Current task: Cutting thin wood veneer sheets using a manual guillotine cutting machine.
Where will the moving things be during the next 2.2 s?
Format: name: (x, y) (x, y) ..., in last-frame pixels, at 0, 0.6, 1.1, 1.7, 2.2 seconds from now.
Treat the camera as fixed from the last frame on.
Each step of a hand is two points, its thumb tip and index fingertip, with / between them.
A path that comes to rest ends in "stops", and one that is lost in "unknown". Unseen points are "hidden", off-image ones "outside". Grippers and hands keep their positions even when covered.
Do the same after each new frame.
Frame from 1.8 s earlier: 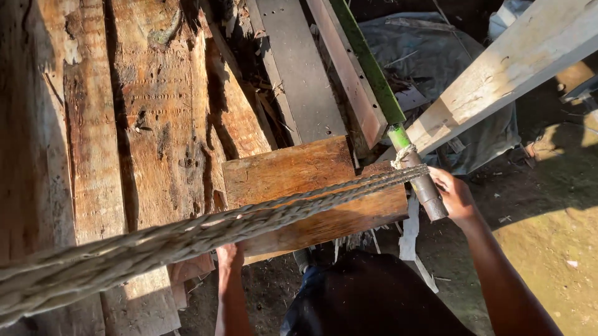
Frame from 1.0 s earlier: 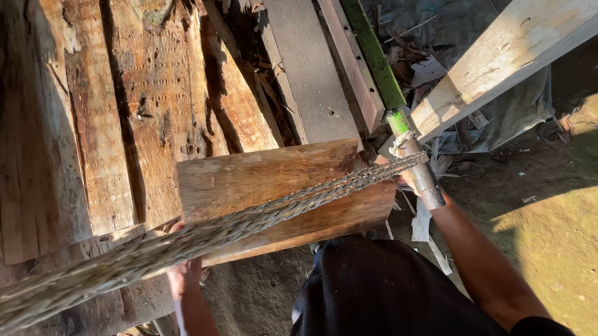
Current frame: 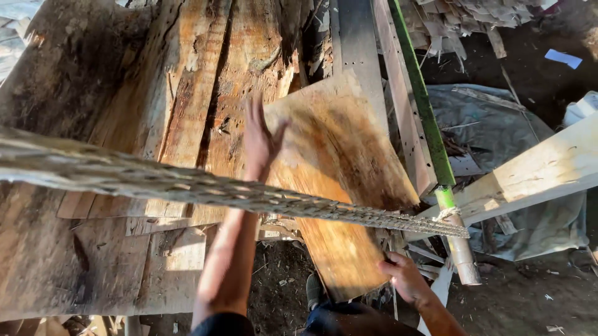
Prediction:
short notched veneer sheet: (338, 177) (339, 165) (346, 147) (349, 140) (347, 145)
green guillotine blade arm with handle: (411, 103) (411, 103) (398, 96) (397, 96) (388, 103)
left hand: (294, 132)/(266, 106) (320, 230)/(315, 218) (329, 199)/(320, 187) stops
right hand: (382, 262)/(381, 258) (454, 232)/(432, 233) (438, 246)/(443, 242) (446, 245)/(455, 239) (431, 249)/(443, 236)

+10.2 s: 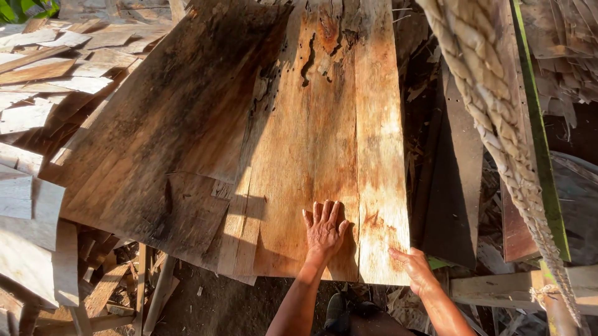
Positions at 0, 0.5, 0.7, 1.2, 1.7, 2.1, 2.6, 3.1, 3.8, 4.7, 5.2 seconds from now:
long wide veneer sheet with holes: (313, 149) (311, 153) (310, 152) (299, 147) (306, 153) (303, 150) (290, 153) (285, 146) (296, 133) (292, 147) (291, 154)
long narrow veneer strip: (381, 149) (378, 153) (378, 150) (395, 154) (389, 162) (388, 153) (395, 150) (381, 124) (415, 132) (427, 147) (385, 172)
left hand: (346, 220)/(335, 200) (344, 219)/(333, 201) (344, 205)/(334, 188) (342, 200)/(334, 184) (344, 210)/(338, 191) (345, 205)/(339, 187) (352, 202)/(345, 183) (368, 177)/(361, 162) (363, 180)/(362, 164) (356, 182)/(364, 167) (355, 178)/(360, 164)
right hand: (389, 252)/(392, 253) (389, 258)/(389, 256) (389, 258)/(390, 257) (420, 247)/(447, 251) (395, 268)/(397, 256) (400, 191)/(403, 189) (405, 163)/(404, 162) (390, 157)/(390, 147) (414, 122)/(417, 125) (443, 150)/(462, 137) (367, 166)/(371, 163)

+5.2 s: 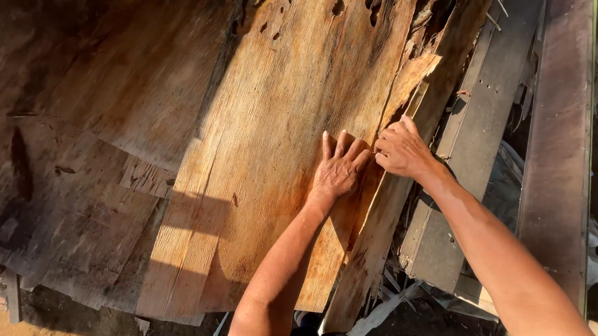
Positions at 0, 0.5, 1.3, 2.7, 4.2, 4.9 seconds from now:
green guillotine blade arm with handle: (563, 149) (563, 149) (563, 149) (563, 149) (581, 197) (589, 214)
long wide veneer sheet with holes: (285, 131) (270, 141) (258, 146) (316, 140) stops
long narrow veneer strip: (402, 173) (430, 167) (435, 178) (500, 235) (457, 186) (465, 175)
left hand: (356, 166)/(368, 148) (358, 163)/(367, 140) (361, 165)/(365, 141) outside (386, 302)/(388, 295) (411, 275)/(408, 263)
right hand: (380, 157)/(386, 154) (412, 181)/(420, 184) (383, 214)/(403, 214) unknown

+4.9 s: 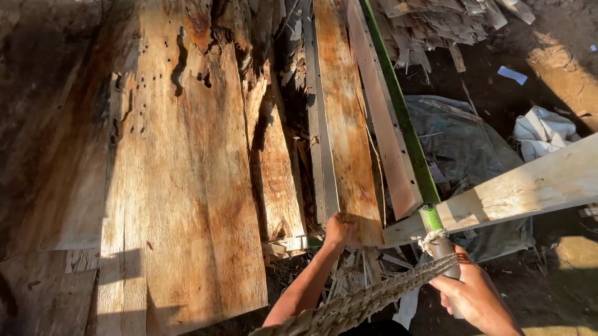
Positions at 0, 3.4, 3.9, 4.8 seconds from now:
long wide veneer sheet with holes: (187, 168) (187, 168) (187, 168) (206, 170)
left hand: (356, 226)/(352, 218) (368, 313)/(368, 281) (400, 312)/(401, 288) (213, 311)/(212, 310)

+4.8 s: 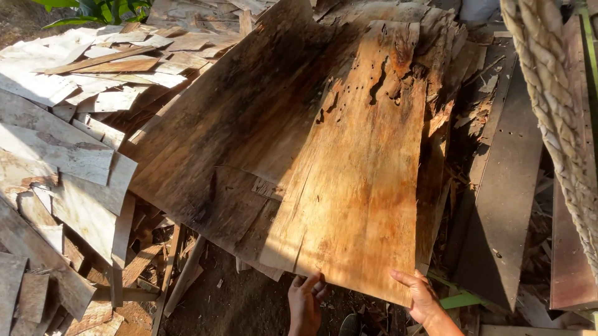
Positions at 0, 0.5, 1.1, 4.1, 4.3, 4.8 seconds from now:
green guillotine blade arm with handle: (575, 177) (575, 177) (575, 177) (568, 209) (542, 207) (564, 203)
long wide veneer sheet with holes: (360, 163) (396, 184) (577, 175) (510, 204) (503, 202) (517, 172)
left hand: (313, 272)/(311, 272) (346, 299)/(347, 298) (451, 331)/(453, 298) (414, 320)/(404, 310) (409, 316)/(402, 309) (426, 270)/(435, 265)
right hand: (393, 272)/(410, 272) (435, 290)/(434, 281) (435, 256)/(439, 261) outside outside outside

